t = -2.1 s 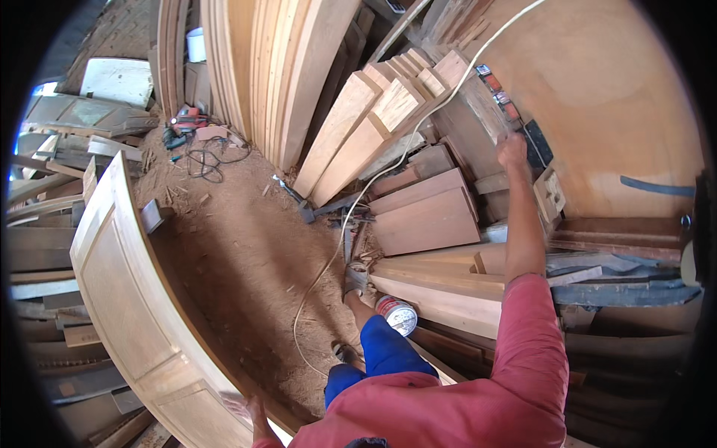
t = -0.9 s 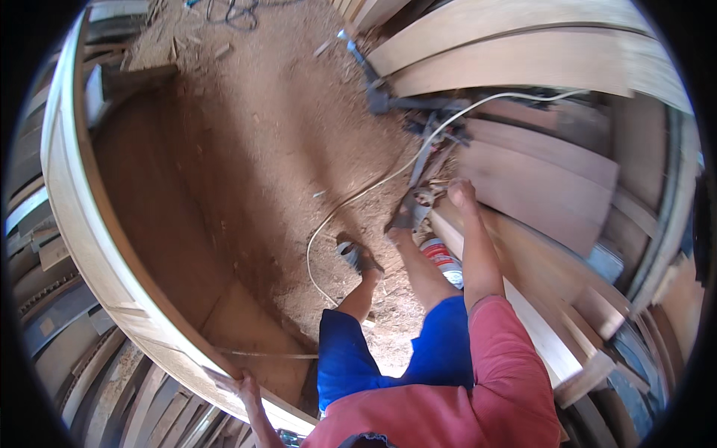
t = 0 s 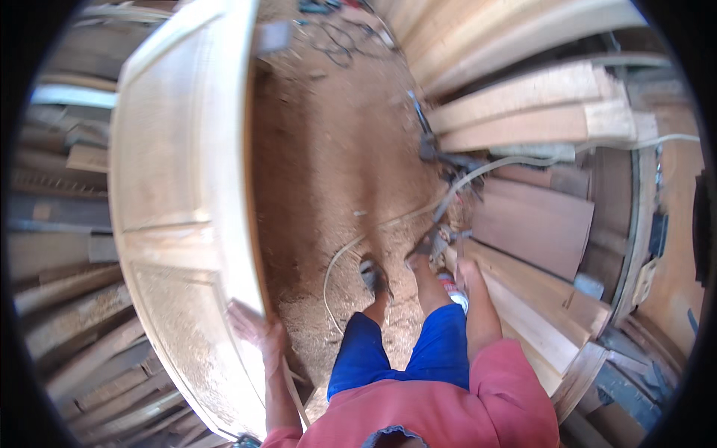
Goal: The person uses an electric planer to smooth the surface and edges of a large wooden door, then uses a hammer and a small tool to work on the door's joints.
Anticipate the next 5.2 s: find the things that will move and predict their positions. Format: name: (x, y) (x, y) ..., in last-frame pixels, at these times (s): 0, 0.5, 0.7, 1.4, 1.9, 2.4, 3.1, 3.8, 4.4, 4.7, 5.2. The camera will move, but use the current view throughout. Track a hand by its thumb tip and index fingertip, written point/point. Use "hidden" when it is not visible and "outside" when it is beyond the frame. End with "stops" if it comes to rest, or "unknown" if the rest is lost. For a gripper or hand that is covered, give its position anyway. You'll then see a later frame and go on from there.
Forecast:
wooden-handled hammer: (459, 251) (293, 339) (285, 408) outside outside outside outside outside outside outside outside
small metal nail punch: hidden hidden hidden (379, 428) (415, 439) (399, 442) outside outside outside (230, 434) (216, 415)
left hand: (269, 321)/(231, 301) (318, 341)/(333, 327) (307, 379)/(319, 373) (372, 430)/(373, 430) (413, 443)/(410, 439) (397, 445)/(394, 440) outside outside outside (232, 436)/(231, 434) (218, 417)/(216, 414)
right hand: (455, 257)/(453, 265) (322, 363)/(328, 357) (313, 418)/(325, 415) outside outside outside outside outside outside outside outside/(228, 447)

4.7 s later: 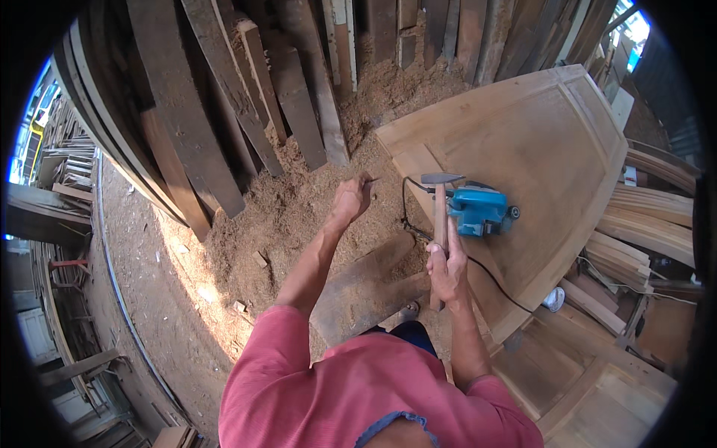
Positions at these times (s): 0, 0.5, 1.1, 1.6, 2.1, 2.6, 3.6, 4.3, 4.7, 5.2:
wooden-handled hammer: (440, 231) (415, 187) (405, 168) (396, 172) (411, 162) (400, 170) (399, 174) (422, 210) (415, 204) (426, 187)
small metal nail punch: (371, 180) (379, 147) (385, 146) (381, 146) (380, 144) (385, 146) (383, 147) (382, 152) (389, 119) (390, 129)
left hand: (369, 184)/(368, 182) (375, 150)/(373, 146) (374, 149)/(380, 145) (374, 144)/(381, 143) (375, 147)/(377, 143) (371, 148)/(378, 145) (374, 147)/(379, 145) (392, 150)/(383, 160) (387, 127)/(385, 129) (387, 138)/(388, 137)
right hand: (437, 247)/(448, 217) (409, 198)/(426, 179) (402, 177)/(414, 153) (394, 183)/(402, 159) (405, 173)/(422, 150) (396, 182)/(406, 161) (398, 181)/(410, 159) (417, 223)/(434, 202) (409, 218)/(425, 196) (422, 206)/(438, 181)

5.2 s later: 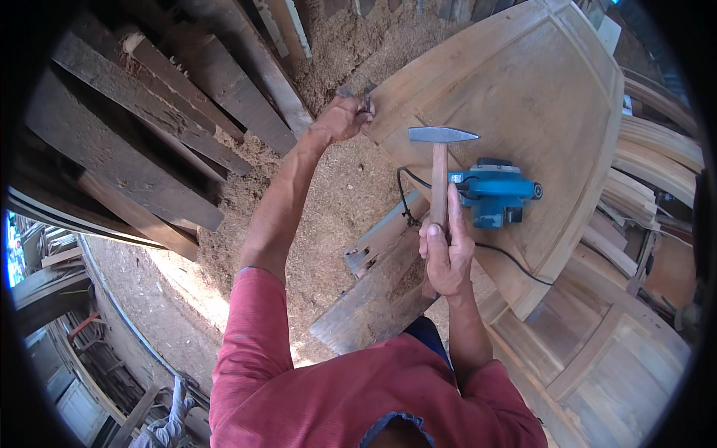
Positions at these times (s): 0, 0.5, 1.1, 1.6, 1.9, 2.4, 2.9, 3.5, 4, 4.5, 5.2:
wooden-handled hammer: (438, 199) (437, 164) (426, 149) (436, 148) (426, 169) (414, 183) (407, 179) (393, 167) (396, 162) (418, 194) (419, 194)
small metal nail punch: (367, 104) (374, 109) (380, 110) (363, 102) (361, 106) (364, 119) stops
left hand: (367, 117)/(368, 115) (369, 118)/(372, 115) (372, 119)/(376, 115) (363, 116)/(367, 112) (351, 113)/(355, 110) (356, 120)/(364, 116) (358, 122)/(363, 120) stops
right hand: (436, 228)/(452, 187) (433, 189)/(452, 148) (426, 161)/(440, 120) (432, 167)/(451, 125) (424, 191)/(439, 151) (411, 199)/(425, 164) (403, 195)/(418, 162) (390, 182)/(399, 148) (395, 183)/(410, 144) (413, 218)/(430, 185) (414, 213)/(431, 181)

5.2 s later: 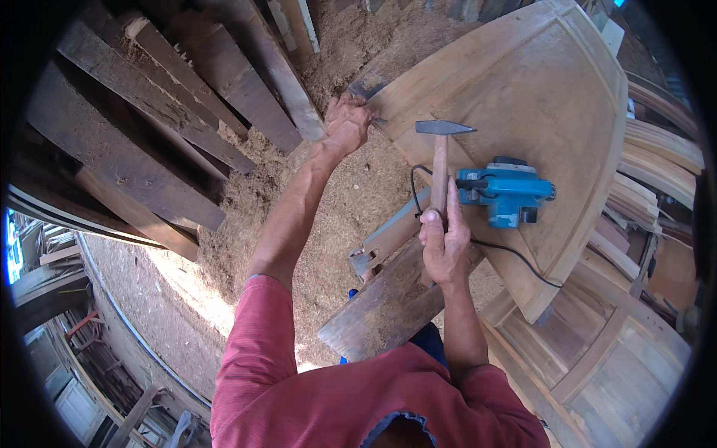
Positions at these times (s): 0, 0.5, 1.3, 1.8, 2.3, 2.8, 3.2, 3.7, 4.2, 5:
wooden-handled hammer: (438, 193) (411, 168) (437, 179) (452, 229) (456, 240) (450, 231) (439, 223) (373, 202) (387, 190) (391, 233)
small metal nail punch: (378, 120) (376, 118) (376, 111) (356, 123) (367, 130) (366, 126) (361, 125) (327, 116) (333, 125) (359, 124)
left hand: (366, 121)/(372, 117) (365, 120)/(369, 117) (368, 111)/(369, 107) (368, 114)/(371, 121) (356, 114)/(363, 124) (362, 119)/(367, 127) (370, 122)/(372, 128) (338, 112)/(338, 117) (344, 124)/(344, 126) (370, 119)/(368, 127)
right hand: (433, 213)/(450, 180) (412, 188)/(425, 151) (430, 205)/(448, 166) (446, 251)/(463, 215) (451, 262)/(469, 227) (447, 254)/(461, 220) (433, 245)/(446, 211) (372, 197)/(364, 196) (382, 183)/(372, 182) (385, 232)/(379, 229)

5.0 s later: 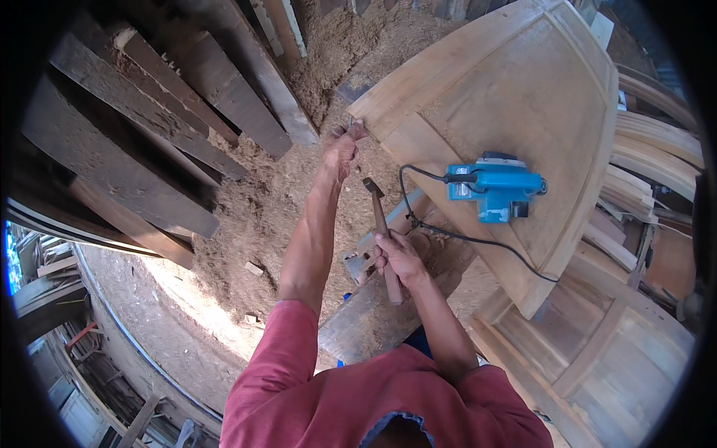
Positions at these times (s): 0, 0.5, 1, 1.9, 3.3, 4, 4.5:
wooden-handled hammer: (383, 235) (373, 190) (370, 194) (371, 189) (376, 216) (390, 252) (427, 273)
small metal nail punch: (348, 127) (301, 159) (310, 152) (312, 140) (353, 123) (351, 126) (343, 147)
left hand: (359, 121)/(358, 130) (313, 156)/(317, 160) (321, 150)/(323, 154) (326, 136)/(327, 143) (363, 121)/(365, 129) (368, 119)/(369, 130) (354, 143)/(352, 151)
right hand: (377, 234)/(371, 231) (368, 189)/(361, 187) (367, 195)/(359, 196) (367, 193)/(361, 188) (371, 215)/(372, 225) (389, 272)/(391, 258) (426, 297)/(426, 277)

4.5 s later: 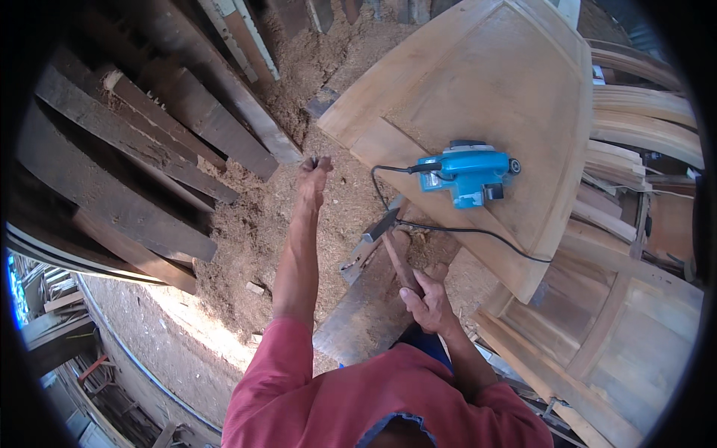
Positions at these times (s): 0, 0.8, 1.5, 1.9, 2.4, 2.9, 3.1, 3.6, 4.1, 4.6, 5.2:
wooden-handled hammer: (399, 264) (518, 220) (519, 223) (526, 223) (553, 322) (522, 337) (527, 341) (545, 302) (560, 280) (578, 225) hidden
small metal nail punch: (316, 161) (318, 216) (408, 251) (459, 254) (530, 269) hidden hidden hidden (542, 257) hidden hidden
left hand: (325, 156)/(325, 164) (326, 219)/(323, 219) (411, 259)/(413, 253) (464, 258)/(463, 260) (529, 276)/(527, 270) (522, 268)/(525, 260) (528, 278)/(530, 269) (528, 280)/(526, 272) (543, 258)/(539, 255) (559, 176)/(553, 170) (604, 154)/(596, 153)
right hand: (406, 289)/(406, 271) (512, 222)/(510, 222) (449, 246)/(464, 228) (499, 235)/(520, 217) (534, 327)/(532, 323) (509, 338)/(504, 336) (515, 338)/(510, 340) (536, 305)/(535, 302) (551, 282)/(548, 278) (569, 227)/(567, 220) (600, 169)/(594, 164)

